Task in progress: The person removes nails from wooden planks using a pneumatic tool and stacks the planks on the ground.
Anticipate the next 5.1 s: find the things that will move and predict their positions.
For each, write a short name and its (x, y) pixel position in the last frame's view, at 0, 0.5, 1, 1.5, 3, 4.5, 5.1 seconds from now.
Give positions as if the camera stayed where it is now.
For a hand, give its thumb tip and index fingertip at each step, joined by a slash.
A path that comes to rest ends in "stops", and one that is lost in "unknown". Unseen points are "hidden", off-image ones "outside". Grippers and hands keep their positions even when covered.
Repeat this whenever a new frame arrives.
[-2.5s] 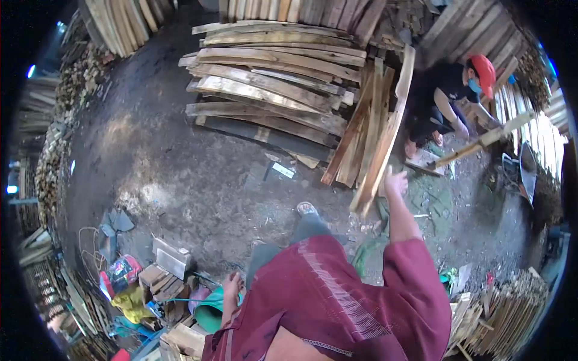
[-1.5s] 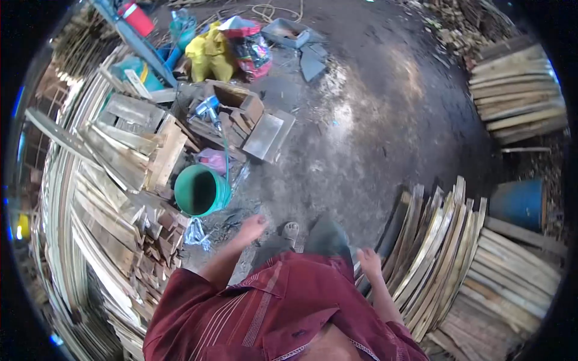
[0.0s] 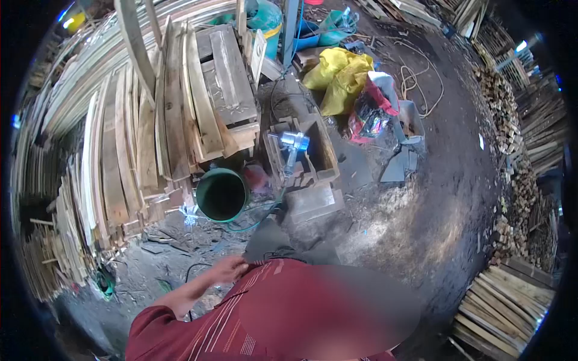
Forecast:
left hand: (246, 271)/(248, 266) (221, 268)/(230, 269) (273, 213)/(267, 215) (327, 215)/(324, 229) (286, 244)/(294, 242) (277, 234)/(280, 231) (263, 227)/(264, 224)
right hand: (335, 311)/(332, 306) (338, 324)/(332, 320) (359, 261)/(353, 266) (361, 235)/(353, 241) (309, 251)/(306, 252) (357, 275)/(352, 272) (300, 335)/(303, 322)

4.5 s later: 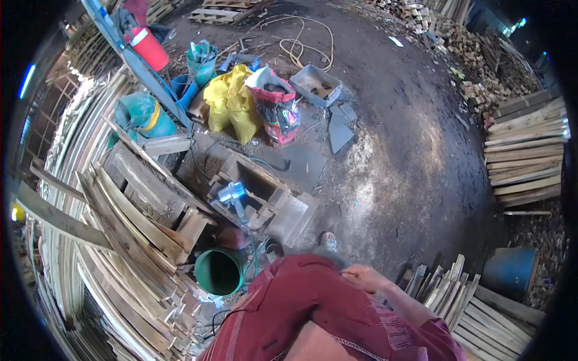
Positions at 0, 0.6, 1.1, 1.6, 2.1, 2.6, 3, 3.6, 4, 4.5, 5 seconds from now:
left hand: (256, 290)/(258, 284) (246, 289)/(247, 284) (241, 301)/(240, 297) unknown
right hand: (343, 277)/(340, 274) (350, 338)/(346, 326) (352, 343)/(348, 331) (366, 296)/(361, 295) (359, 275)/(349, 271) (333, 267)/(336, 266) (334, 248)/(333, 248) (323, 265)/(324, 262) (341, 218)/(341, 222) (261, 234)/(266, 235) (159, 242)/(164, 234)

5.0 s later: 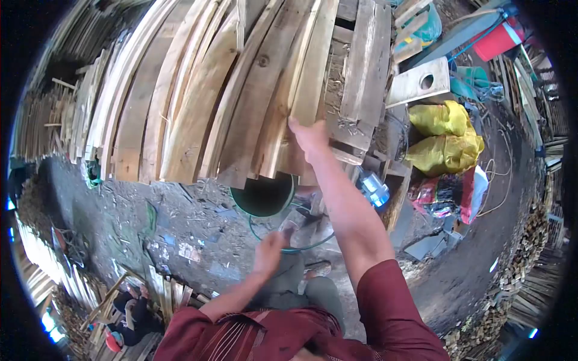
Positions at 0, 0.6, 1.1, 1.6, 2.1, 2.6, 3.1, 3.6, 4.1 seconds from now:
pale wooden plank: (316, 63) (376, 160) (397, 250) (389, 220) (384, 209) stops
blue and silver pneumatic nail remover: (373, 189) (373, 189) (373, 189) (373, 189) (378, 198) (384, 215) (380, 210) (383, 221) (389, 218)
left hand: (286, 243)/(286, 241) (344, 223)/(347, 220) (394, 285)/(396, 267) (364, 209)/(365, 190) (368, 220)/(365, 210) (376, 226)/(371, 227) (372, 225)/(368, 224) (371, 235)/(368, 234) (375, 231)/(369, 236)
right hand: (298, 121)/(310, 123) (369, 306)/(375, 299) (363, 309)/(358, 310) (365, 269)/(363, 274) (355, 267)/(359, 265) stops

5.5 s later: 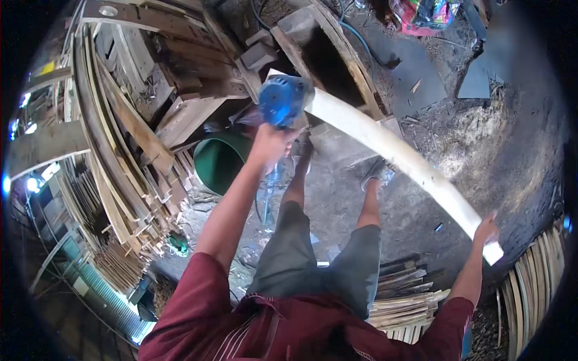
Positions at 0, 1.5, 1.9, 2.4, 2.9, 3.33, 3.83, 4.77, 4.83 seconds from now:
pale wooden plank: (402, 155) (379, 130) (379, 131) (381, 130) (382, 130) (413, 151) (510, 213) (403, 126) (402, 123)
blue and silver pneumatic nail remover: (284, 100) (228, 113) (221, 116) (223, 94) (222, 75) (257, 88) (264, 190) (266, 106) (268, 100)
left hand: (296, 134)/(294, 137) (250, 130)/(249, 130) (244, 133)/(244, 133) (243, 114)/(244, 111) (246, 92)/(249, 98) (267, 108)/(276, 106) (278, 206)/(270, 211) (286, 130)/(282, 136) (288, 119)/(285, 127)
right hand: (492, 209)/(490, 218) (339, 79)/(369, 76) (340, 82)/(369, 77) (344, 82)/(369, 77) (341, 81)/(368, 79) (451, 170)/(446, 185) unknown

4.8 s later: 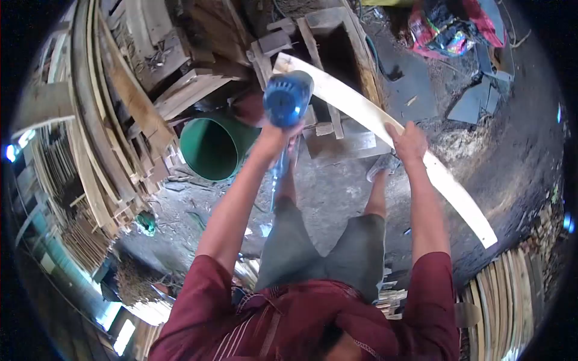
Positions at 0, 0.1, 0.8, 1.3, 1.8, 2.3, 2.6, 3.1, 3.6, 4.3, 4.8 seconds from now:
pale wooden plank: (402, 140) (402, 138) (393, 130) (385, 124) (387, 127) (386, 125) (386, 123) (393, 127) stops
blue and silver pneumatic nail remover: (287, 98) (290, 92) (244, 96) (242, 81) (248, 59) (235, 77) (246, 78) (257, 56) (251, 77) (253, 64) (257, 89)
left hand: (301, 126)/(295, 131) (306, 116)/(300, 122) (262, 114)/(267, 115) (265, 101)/(268, 103) (267, 82)/(267, 91) (260, 97)/(263, 99) (266, 96)/(271, 94) (276, 80)/(271, 87) (273, 100)/(274, 98) (268, 85)/(267, 90) (261, 125)/(257, 118)

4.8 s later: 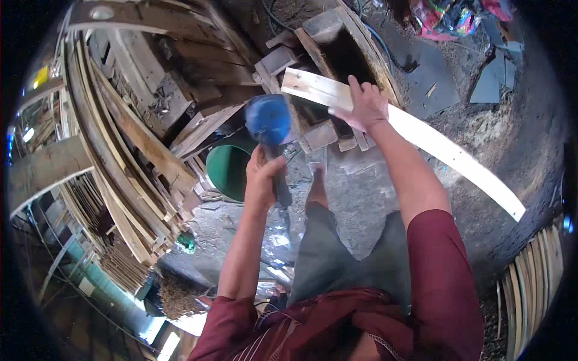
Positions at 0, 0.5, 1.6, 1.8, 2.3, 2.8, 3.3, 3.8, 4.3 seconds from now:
pale wooden plank: (414, 131) (519, 280) (351, 359) (314, 351) (318, 344) (295, 331) hidden hidden hidden
blue and silver pneumatic nail remover: (268, 122) (308, 90) stops
left hand: (279, 157)/(275, 148) (313, 127)/(294, 104) (346, 308)/(344, 301) (347, 327)/(354, 321) (313, 360)/(317, 355) (308, 291)/(308, 284) (287, 287)/(285, 280) (281, 269)/(279, 258) (175, 287)/(168, 276)
right hand: (341, 108)/(354, 82) (510, 262)/(530, 261) outside outside (259, 311)/(254, 307) (283, 324)/(274, 321) (338, 322)/(341, 317) (370, 307)/(369, 307) (436, 265)/(436, 261)

